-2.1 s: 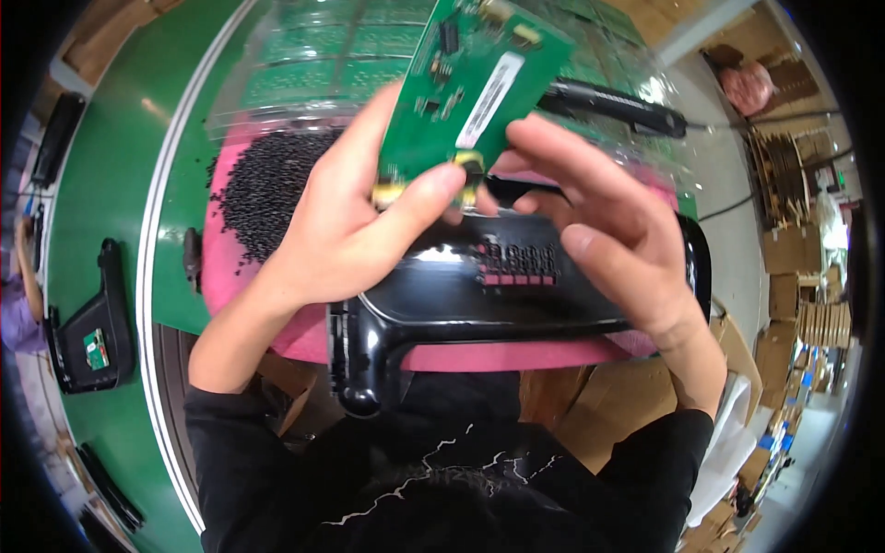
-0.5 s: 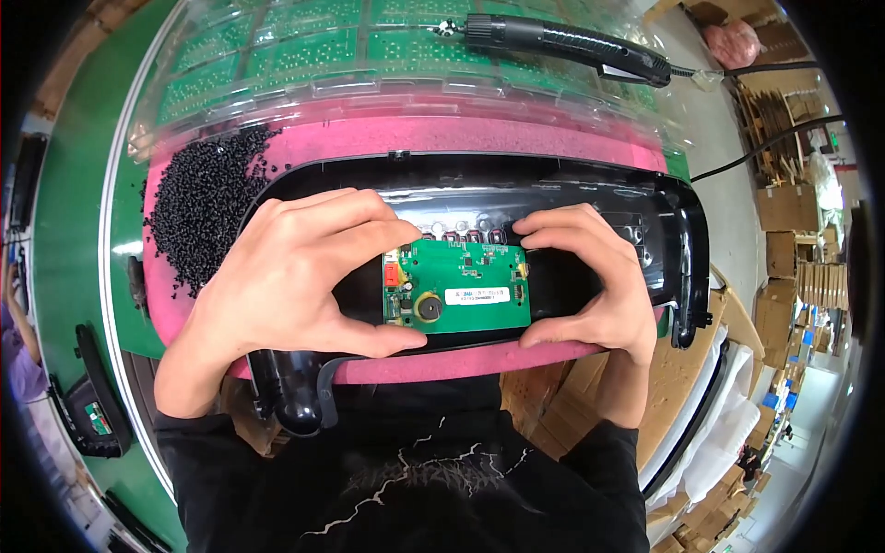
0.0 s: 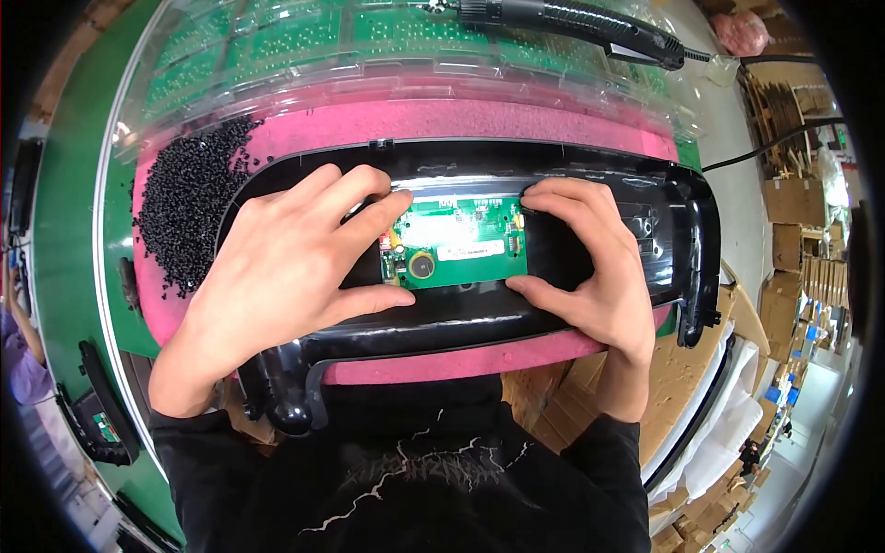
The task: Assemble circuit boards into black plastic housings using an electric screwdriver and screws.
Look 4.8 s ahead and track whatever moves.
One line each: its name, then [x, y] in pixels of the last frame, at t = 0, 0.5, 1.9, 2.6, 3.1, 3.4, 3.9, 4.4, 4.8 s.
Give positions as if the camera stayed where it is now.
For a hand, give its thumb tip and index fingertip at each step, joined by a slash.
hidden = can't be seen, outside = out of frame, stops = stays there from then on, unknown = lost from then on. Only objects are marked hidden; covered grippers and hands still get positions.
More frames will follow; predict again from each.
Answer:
green circuit board with white label: [455, 242] [447, 236] [403, 219] stops
black electric screwdriver: [570, 24] [570, 24] [614, 149] [652, 240] [638, 266] [635, 274] [690, 197] [659, 148] [655, 127]
left hand: [385, 299]/[400, 200] [382, 294]/[398, 193] [354, 264]/[367, 217] [318, 218]/[309, 209] [354, 262]/[348, 234] [351, 260]/[344, 236] [340, 258]/[326, 240] [337, 262]/[333, 252] [332, 252]/[323, 242]
right hand: [528, 277]/[535, 207] [524, 272]/[530, 199] [785, 64]/[702, 21] unknown

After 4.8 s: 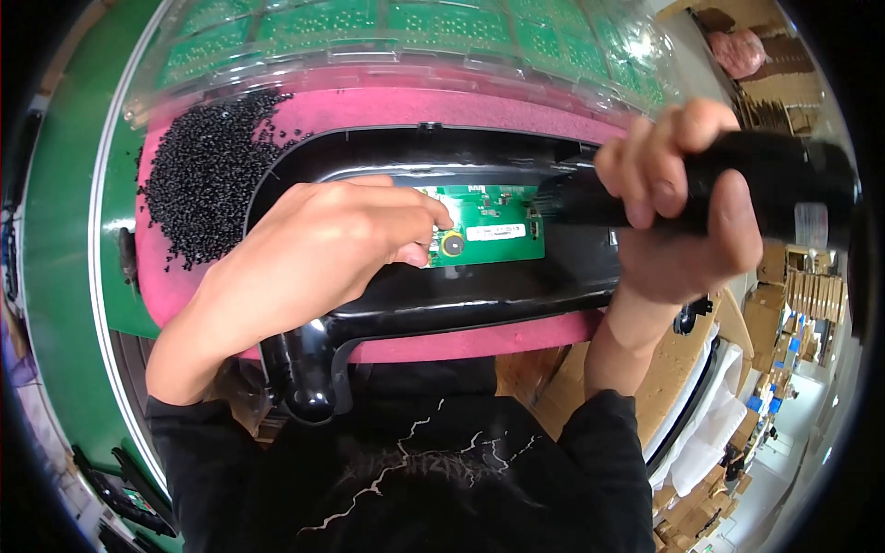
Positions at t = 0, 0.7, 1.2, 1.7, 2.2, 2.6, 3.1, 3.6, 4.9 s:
black electric screwdriver: [694, 189] [668, 275] [650, 301] [632, 255] [633, 240] [608, 216] [654, 241] [654, 297] [565, 373]
left hand: [409, 248]/[406, 239] [436, 248]/[436, 232] [437, 275]/[432, 260] [412, 195]/[386, 198] [414, 212]/[395, 199] [396, 201]/[393, 190] [416, 224]/[408, 204] [436, 239]/[428, 221] [409, 243]/[406, 218]
right hand: [742, 202]/[682, 143] [798, 348]/[793, 275] [760, 424]/[778, 328] [730, 350]/[710, 206] [744, 306]/[707, 189] [678, 242]/[623, 127] [812, 308]/[764, 188] [780, 394]/[756, 253] [555, 529]/[553, 276]

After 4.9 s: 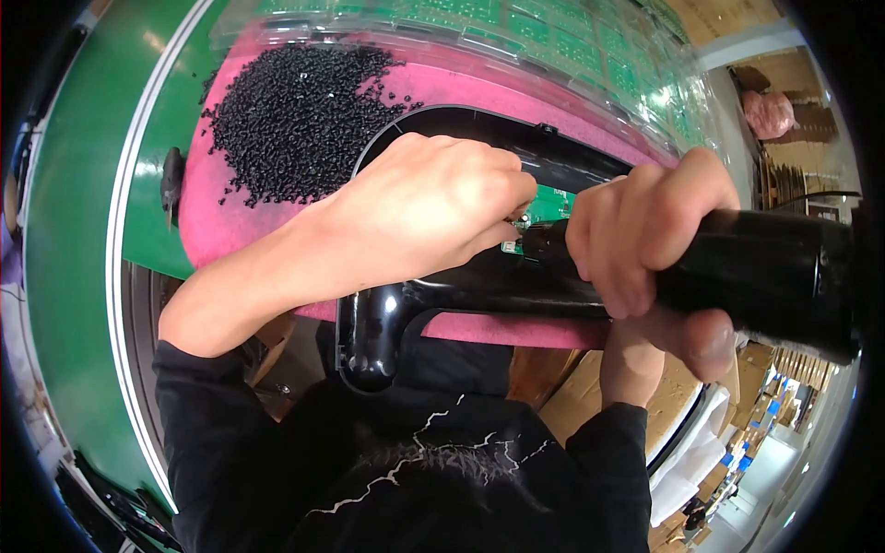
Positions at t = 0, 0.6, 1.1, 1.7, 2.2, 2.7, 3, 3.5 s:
black electric screwdriver: [698, 270] [720, 299] [757, 327] [736, 287] [698, 311] [735, 301] [742, 282] [758, 257]
left hand: [498, 226]/[501, 203] [522, 253]/[522, 229] [511, 282]/[561, 218] [484, 258]/[532, 214] [513, 268]/[523, 244] [502, 270]/[552, 202] [484, 253]/[540, 190] [490, 160]/[528, 113]
right hand: [709, 369]/[678, 228] [790, 397]/[797, 317] [790, 408]/[799, 318] [776, 353]/[767, 269] [762, 391]/[762, 324] [779, 368]/[777, 290] [779, 322]/[760, 252] [769, 292]/[722, 226]

